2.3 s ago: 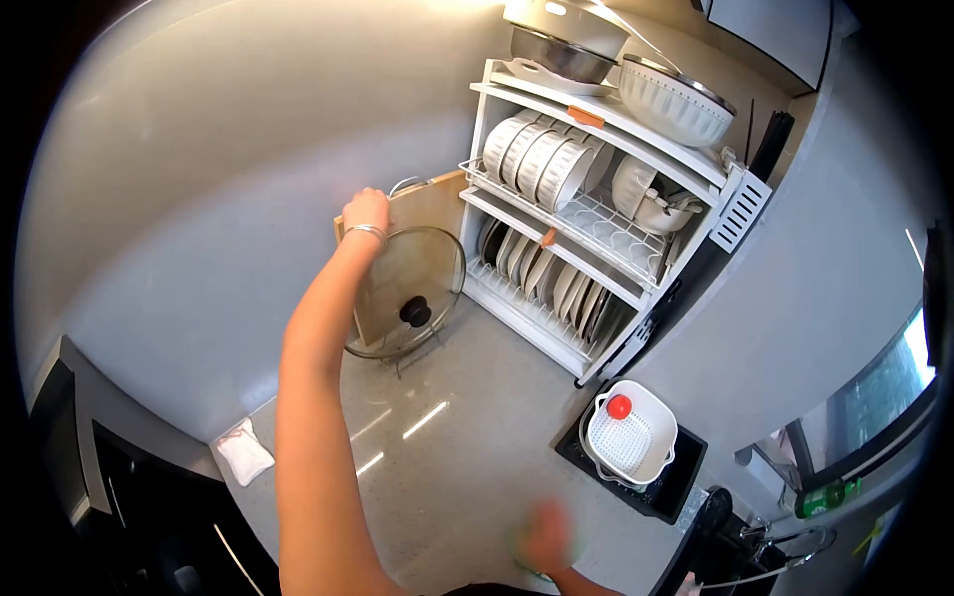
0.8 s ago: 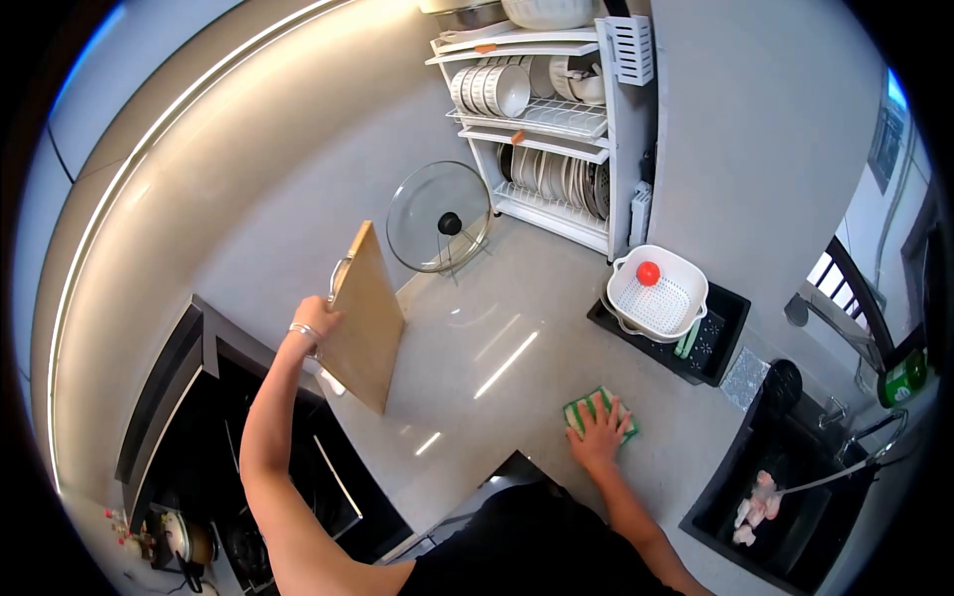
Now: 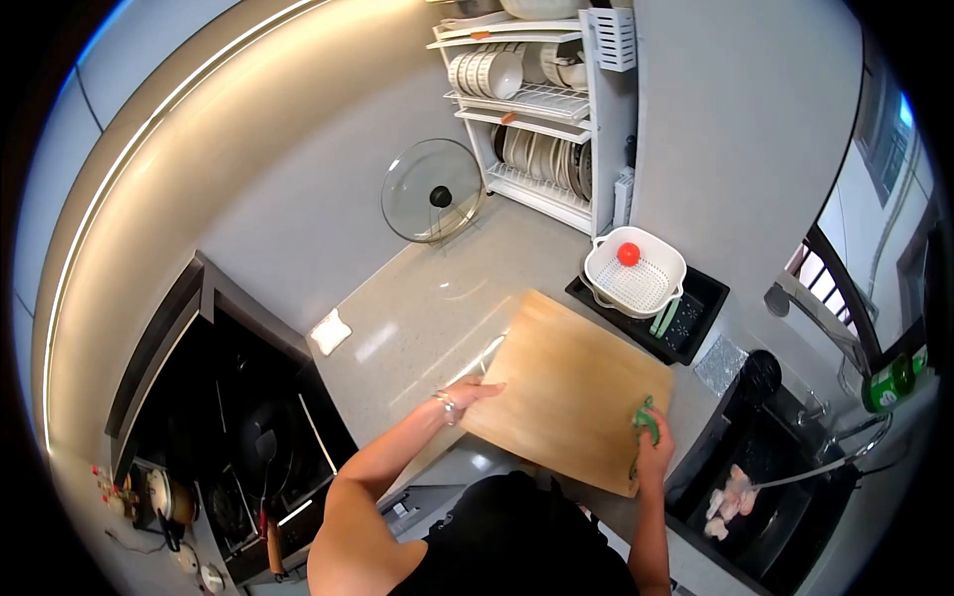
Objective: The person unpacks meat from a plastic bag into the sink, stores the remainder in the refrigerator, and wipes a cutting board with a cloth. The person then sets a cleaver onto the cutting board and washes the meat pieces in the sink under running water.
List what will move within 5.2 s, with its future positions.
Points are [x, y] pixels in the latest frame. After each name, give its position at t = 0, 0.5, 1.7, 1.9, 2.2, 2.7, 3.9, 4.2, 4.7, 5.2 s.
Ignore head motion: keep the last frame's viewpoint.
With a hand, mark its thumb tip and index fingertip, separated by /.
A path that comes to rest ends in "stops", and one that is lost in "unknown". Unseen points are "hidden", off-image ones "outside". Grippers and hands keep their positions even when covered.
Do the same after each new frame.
wooden cutting board: [569, 390] [591, 404] [598, 407] [598, 407] [598, 407] [599, 408] [605, 419] stops
green and white striped cloth: [645, 423] [628, 420] [624, 425] [626, 424] [626, 422] [669, 413] [660, 386] [581, 345] [608, 393] [633, 422]
left hand: [504, 384]/[500, 389] [521, 351]/[508, 353] [391, 196]/[370, 188] [394, 221]/[379, 207] [511, 360]/[514, 338] [533, 390]/[537, 368] [537, 382]/[546, 365] stops
right hand: [645, 432]/[649, 413] [614, 425]/[624, 409] [618, 427]/[634, 410] [620, 431]/[637, 409] [618, 427]/[630, 412] [654, 422]/[667, 408] [648, 386]/[663, 374] [572, 349]/[582, 331] [595, 400]/[608, 386] [611, 429]/[628, 415]

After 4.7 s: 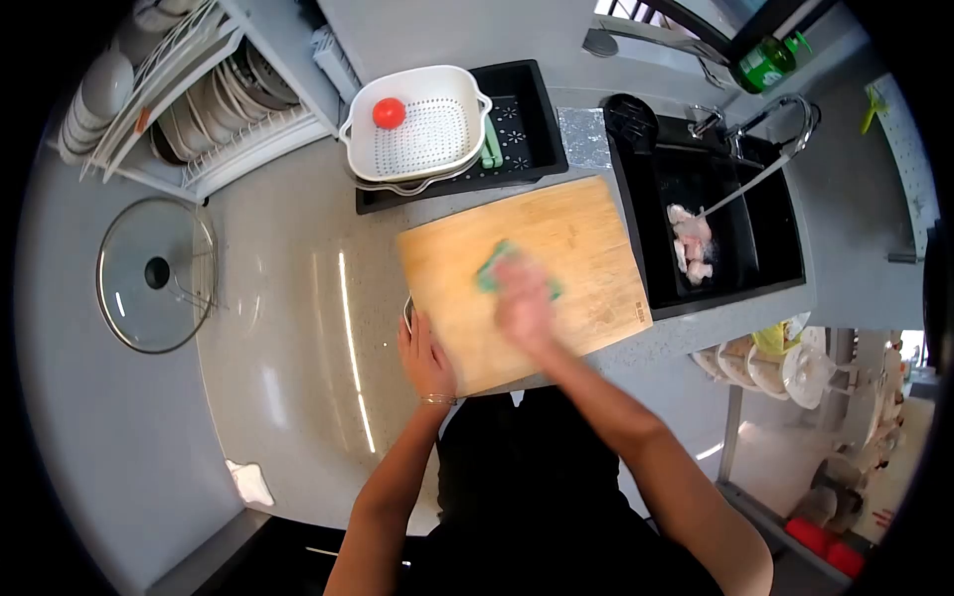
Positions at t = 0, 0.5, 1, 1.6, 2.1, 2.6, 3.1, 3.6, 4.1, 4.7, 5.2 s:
green and white striped cloth: [513, 273] [554, 276] [663, 285] [585, 251] [562, 238] [511, 324] [506, 353] [514, 359] [525, 263] [517, 246] [388, 332]
left hand: [431, 343]/[423, 313] [434, 339]/[427, 312] [430, 341]/[423, 313] [431, 342]/[421, 315] [431, 343]/[424, 318] [426, 343]/[421, 319] [429, 340]/[420, 318] [430, 340]/[421, 318] [431, 343]/[420, 319] [427, 339]/[415, 319] [435, 346]/[431, 339]
right hand: [508, 291]/[505, 265] [552, 300]/[554, 273] [668, 298]/[671, 278] [574, 280]/[571, 257] [575, 267]/[567, 252] [517, 349]/[495, 343] [519, 386]/[494, 389] [524, 387]/[502, 389] [542, 297]/[524, 287] [498, 249]/[493, 240] [465, 363]/[459, 353]

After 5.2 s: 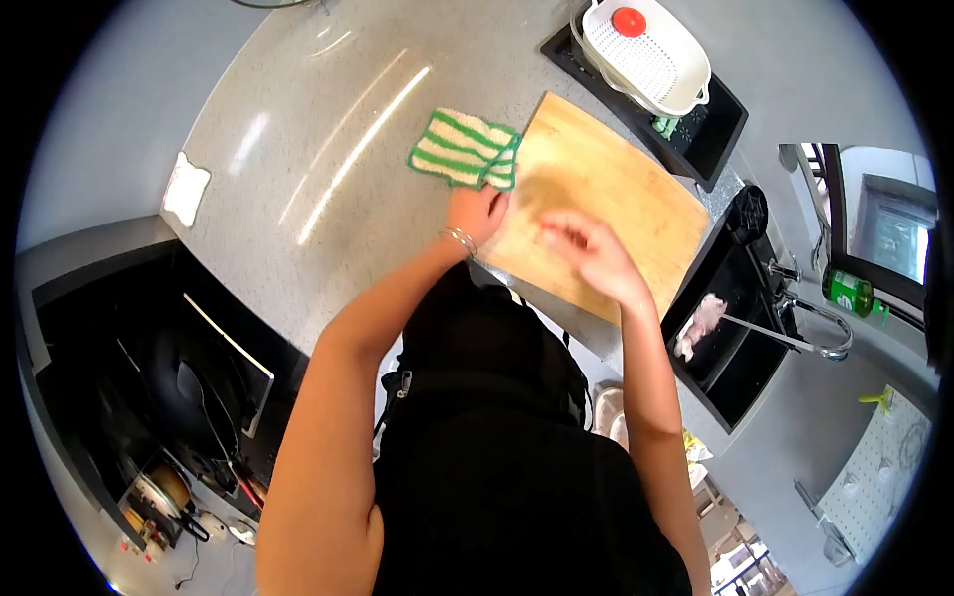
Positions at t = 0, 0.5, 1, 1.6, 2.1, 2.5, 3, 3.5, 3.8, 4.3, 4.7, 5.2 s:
left hand: [501, 202]/[502, 193] [486, 256]/[488, 247] [461, 416]/[456, 404] [458, 421]/[454, 402] [458, 417]/[448, 405] [458, 401]/[444, 395] [452, 398]/[441, 393] [457, 428]/[451, 409] [468, 422]/[469, 414] [433, 442]/[431, 433] [449, 440]/[449, 405] [500, 393]/[498, 379]
right hand: [547, 239]/[542, 226] [532, 335]/[528, 315] [547, 342]/[554, 323] [549, 338]/[559, 325] [552, 327]/[546, 309] [478, 388]/[472, 376] [456, 413]/[454, 394] [459, 360]/[458, 342] [514, 325]/[504, 319] [554, 321]/[538, 318] [622, 316]/[609, 316] [565, 392]/[566, 381]

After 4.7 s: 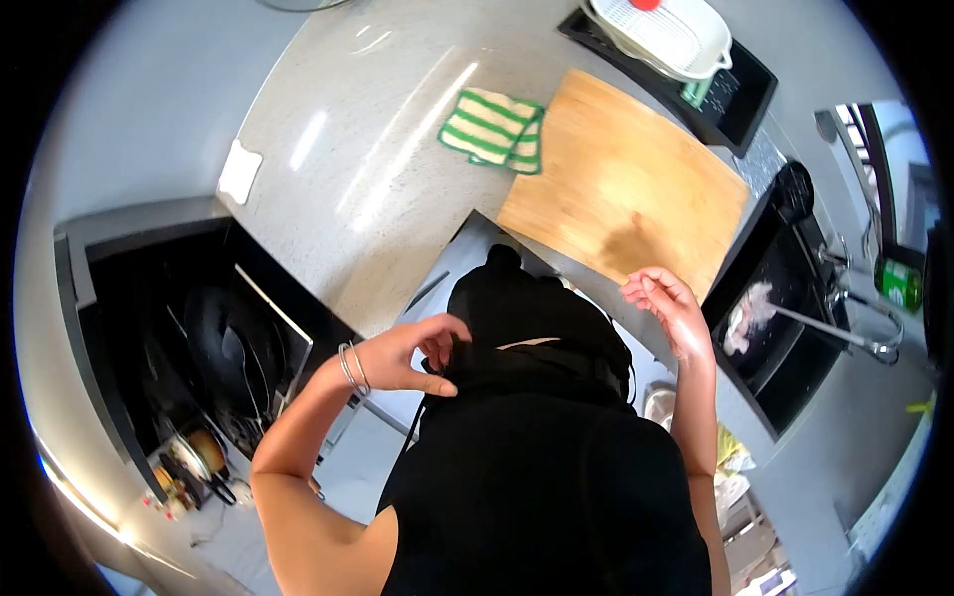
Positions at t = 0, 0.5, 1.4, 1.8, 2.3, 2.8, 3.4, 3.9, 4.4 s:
left hand: [451, 391]/[456, 357] [510, 349]/[509, 335] [493, 372]/[495, 359] [581, 317]/[580, 308] [643, 369]/[645, 362] [637, 356]/[635, 350] [637, 358]/[633, 352] [632, 353]/[627, 348] [614, 314]/[610, 312]
right hand: [647, 279]/[633, 280] [580, 355]/[581, 342] [561, 289]/[568, 286] [657, 337]/[656, 343] [651, 405]/[660, 394] [608, 449]/[626, 437] [617, 439]/[637, 432] [626, 462]/[626, 425] [618, 454]/[623, 455]

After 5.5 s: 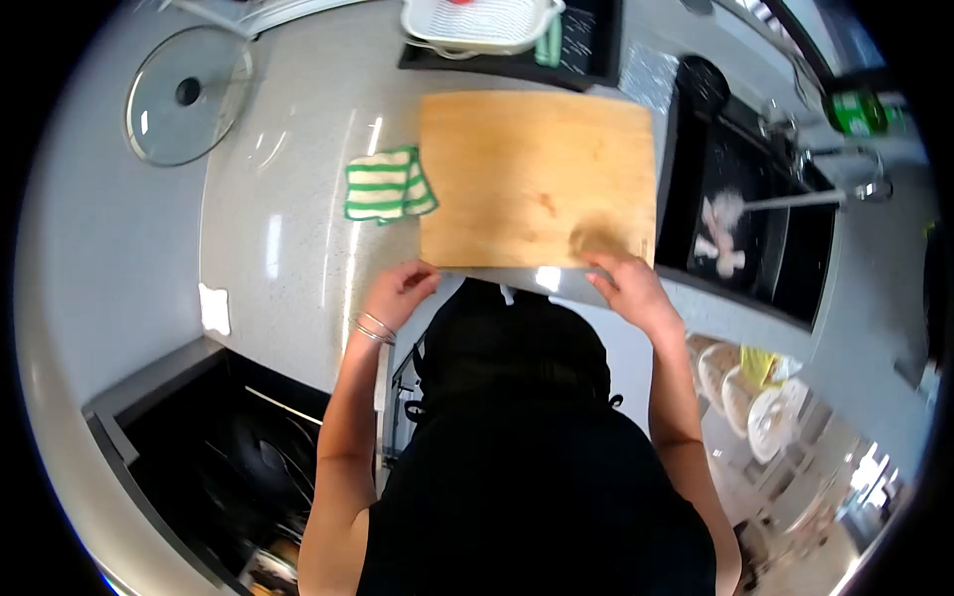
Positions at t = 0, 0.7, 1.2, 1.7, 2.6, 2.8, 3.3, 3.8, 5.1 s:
green and white striped cloth: [388, 185] [385, 186] [390, 183] [341, 172] [330, 173] stops
left hand: [437, 281]/[436, 278] [383, 179]/[375, 165] [388, 178]/[377, 164] [329, 171]/[323, 152] [388, 270]/[386, 253] [402, 282]/[399, 266] [461, 258]/[426, 235] [369, 230]/[340, 209] [342, 212]/[322, 184]
right hand: [592, 279]/[591, 259] [190, 271]/[191, 326] unknown

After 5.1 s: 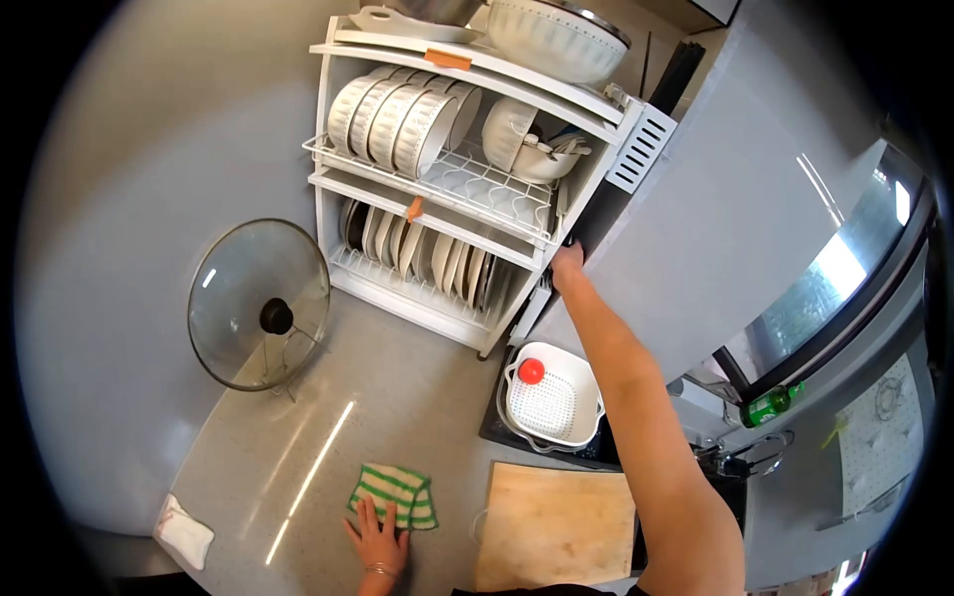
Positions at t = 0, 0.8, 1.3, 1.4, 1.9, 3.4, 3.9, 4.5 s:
cleaver with black handle: [558, 268] [614, 306] [670, 507] [687, 512] [699, 515] [724, 515] [661, 544] [587, 536]
left hand: [407, 538]/[392, 508] [414, 524]/[396, 497] [651, 520]/[663, 530] [665, 532]/[670, 536] [679, 546]/[679, 535] [718, 523]/[708, 531] [650, 579]/[643, 571] [556, 583]/[559, 565]
right hand: [555, 240]/[567, 238] [641, 322]/[651, 302] [662, 565]/[664, 556] [683, 574]/[683, 566] [742, 496]/[749, 489] [735, 480]/[735, 479] [716, 499]/[716, 495] [703, 520]/[702, 517]

